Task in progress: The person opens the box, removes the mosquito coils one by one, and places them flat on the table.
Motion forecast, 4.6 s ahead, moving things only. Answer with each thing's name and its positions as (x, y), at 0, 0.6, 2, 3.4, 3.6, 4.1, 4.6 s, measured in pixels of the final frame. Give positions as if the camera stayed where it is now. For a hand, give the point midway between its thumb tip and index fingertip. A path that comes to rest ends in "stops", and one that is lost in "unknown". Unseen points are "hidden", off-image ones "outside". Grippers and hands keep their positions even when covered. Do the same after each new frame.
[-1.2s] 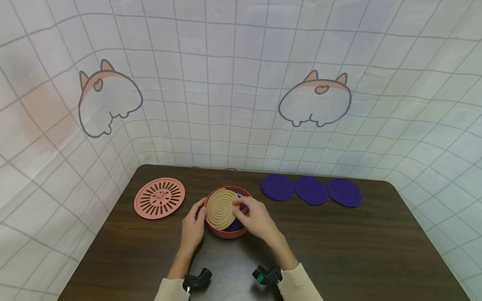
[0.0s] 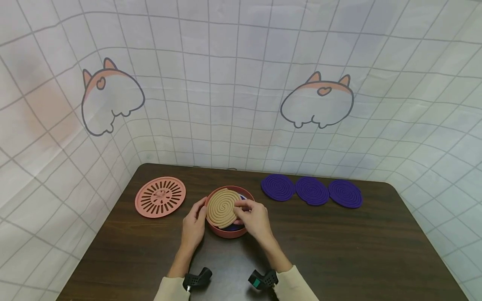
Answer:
tan spiral mosquito coil: (224, 208) (228, 204) (248, 198) (276, 202) (278, 204) (283, 211) (284, 213)
right hand: (233, 204) (238, 201) (259, 197) (286, 202) (287, 205) (291, 211) (292, 213)

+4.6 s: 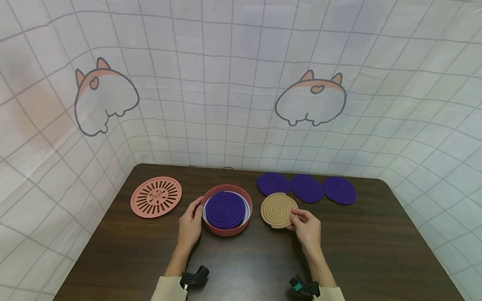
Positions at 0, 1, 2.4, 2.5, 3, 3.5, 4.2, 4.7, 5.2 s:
right hand: (288, 210) (290, 216) (290, 215) (290, 215) (293, 212) (291, 201) (277, 191) (264, 189) (251, 190)

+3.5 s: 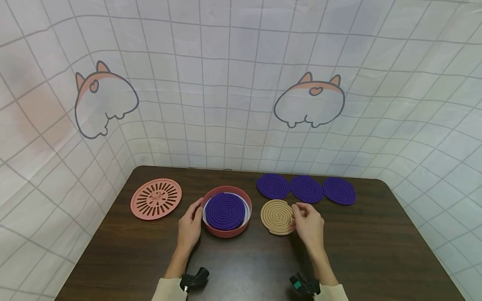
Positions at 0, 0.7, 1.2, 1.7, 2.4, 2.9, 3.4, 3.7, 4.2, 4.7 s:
right hand: (291, 202) (276, 192) (264, 191) (250, 191) (239, 196) (235, 200) stops

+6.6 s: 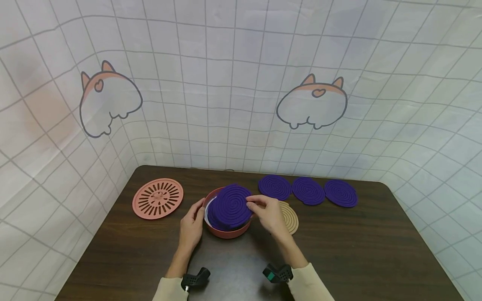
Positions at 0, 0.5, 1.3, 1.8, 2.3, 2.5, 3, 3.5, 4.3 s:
purple spiral mosquito coil: (234, 206) (250, 202) (273, 202) (288, 201) (300, 203) (305, 204) (313, 206) (317, 212) (318, 217)
right hand: (246, 200) (261, 198) (283, 200) (298, 200) (310, 202) (315, 204) (323, 206) (327, 209) (328, 214)

